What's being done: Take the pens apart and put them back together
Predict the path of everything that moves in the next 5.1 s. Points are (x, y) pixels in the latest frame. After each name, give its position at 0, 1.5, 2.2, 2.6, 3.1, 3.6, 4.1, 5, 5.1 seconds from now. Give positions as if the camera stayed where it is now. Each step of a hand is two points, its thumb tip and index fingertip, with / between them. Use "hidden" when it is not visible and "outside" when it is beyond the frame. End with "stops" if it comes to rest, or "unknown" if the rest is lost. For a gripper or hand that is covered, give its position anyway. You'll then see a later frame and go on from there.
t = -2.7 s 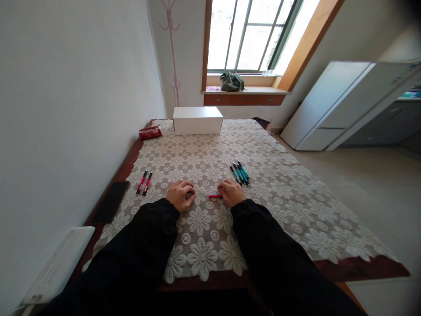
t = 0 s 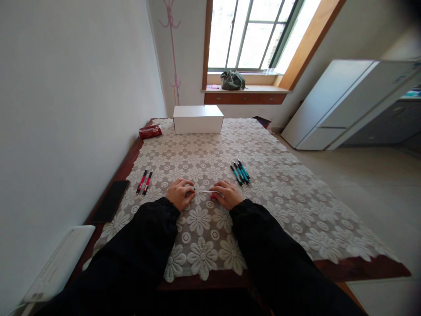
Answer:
right hand: (212, 194)/(209, 192) (218, 191)/(217, 193) (217, 192)/(216, 193) (216, 192)/(215, 194) (214, 192)/(213, 195) (212, 194)/(209, 196) (212, 191)/(211, 194) stops

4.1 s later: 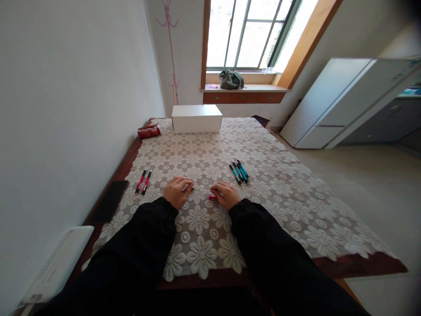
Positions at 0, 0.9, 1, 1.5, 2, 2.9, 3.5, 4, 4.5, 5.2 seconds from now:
black pen grip section: (187, 190) (190, 189) (191, 189) (195, 193) (195, 192) (196, 193) (192, 189) (193, 191) (198, 195) (199, 196)
left hand: (192, 187)/(193, 187) (192, 192)/(193, 190) (192, 192)/(194, 190) (198, 196)/(199, 193) (198, 196)/(198, 192) (198, 196)/(201, 193) (194, 192)/(197, 190) (194, 194)/(197, 192) (199, 199)/(202, 196) (200, 200)/(202, 197)

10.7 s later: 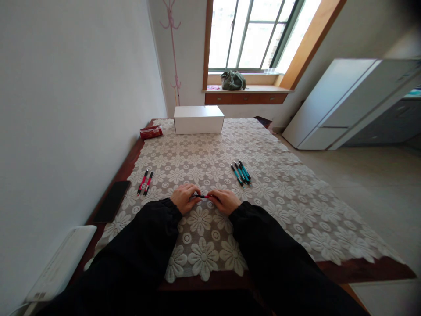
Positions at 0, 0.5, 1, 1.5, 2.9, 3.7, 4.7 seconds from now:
black pen grip section: (200, 196) (201, 196) (202, 196) (202, 196) (198, 195) (197, 194) (194, 189)
left hand: (202, 200)/(200, 196) (201, 198)/(200, 197) (201, 197)/(200, 198) (201, 196)/(200, 198) (200, 197)/(202, 195) (200, 197)/(201, 197) (195, 191)/(196, 190)

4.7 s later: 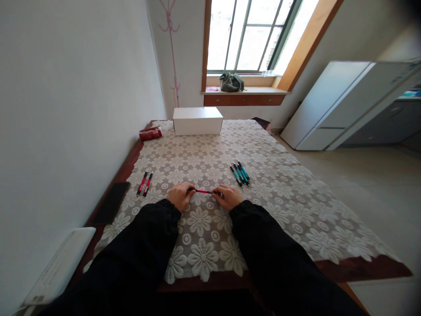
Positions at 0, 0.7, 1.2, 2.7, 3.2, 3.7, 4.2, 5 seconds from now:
red pen barrel: (205, 191) (206, 189) (206, 189) (236, 177) stops
red and black pen: (148, 183) (148, 183) (148, 183) (148, 176) (152, 178) (188, 185) (198, 189) (200, 191)
left hand: (195, 192)/(195, 191) (195, 192)/(197, 191) (194, 192)/(196, 190) (152, 181)/(149, 178) (154, 182)/(151, 178) (189, 183)/(185, 181) (195, 191)/(191, 189) (190, 194)/(191, 191)
right hand: (213, 195)/(212, 194) (217, 191)/(215, 189) (216, 191)/(215, 190) (230, 185)/(234, 191) (224, 187)/(229, 193) (212, 198)/(213, 199) (211, 198)/(210, 197) (214, 194)/(216, 196)

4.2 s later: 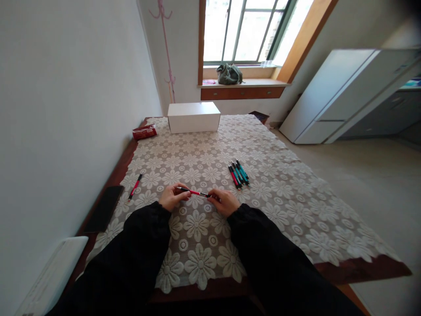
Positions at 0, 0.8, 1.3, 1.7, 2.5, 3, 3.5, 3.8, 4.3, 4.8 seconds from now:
red and black pen: (195, 192) (197, 193) (202, 198) (202, 200) stops
left hand: (191, 194)/(188, 191) (187, 196)/(189, 193) (193, 199)/(192, 197) (195, 202)/(193, 200) (195, 202)/(195, 202) (198, 204)/(199, 201) (198, 204)/(195, 207) (197, 202)/(192, 208) (198, 203)/(197, 201) (198, 203)/(195, 200)

